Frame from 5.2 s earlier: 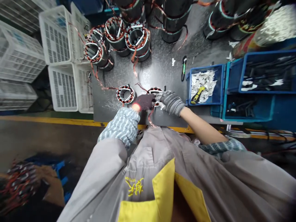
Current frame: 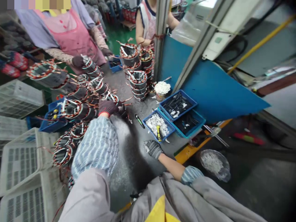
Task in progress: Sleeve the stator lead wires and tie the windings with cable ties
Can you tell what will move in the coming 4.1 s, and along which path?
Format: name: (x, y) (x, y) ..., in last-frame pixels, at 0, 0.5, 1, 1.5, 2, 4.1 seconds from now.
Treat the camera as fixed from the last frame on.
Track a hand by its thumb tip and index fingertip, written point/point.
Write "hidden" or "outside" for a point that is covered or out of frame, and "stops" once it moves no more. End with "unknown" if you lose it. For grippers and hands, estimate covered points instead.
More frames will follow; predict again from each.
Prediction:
copper-wound stator with lead wires: (111, 102) (124, 144) (129, 162) (131, 159) (131, 157) (128, 165)
copper-wound stator with lead wires: (119, 109) (132, 145) (137, 164) hidden hidden hidden
copper-wound stator with lead wires: (124, 113) (138, 146) (142, 166) hidden hidden hidden
left hand: (122, 109)/(113, 109) (124, 157)/(125, 154) (120, 177)/(124, 162) (126, 153)/(127, 148) (127, 151)/(128, 147) (129, 174)/(130, 165)
right hand: (145, 146)/(142, 144) (148, 150)/(147, 152) unknown

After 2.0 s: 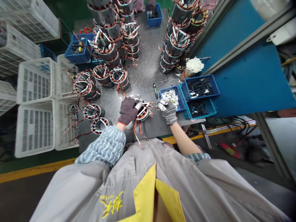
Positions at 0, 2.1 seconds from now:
left hand: (140, 103)/(141, 102) (137, 119)/(140, 113)
right hand: (156, 102)/(159, 103) (142, 105)/(144, 109)

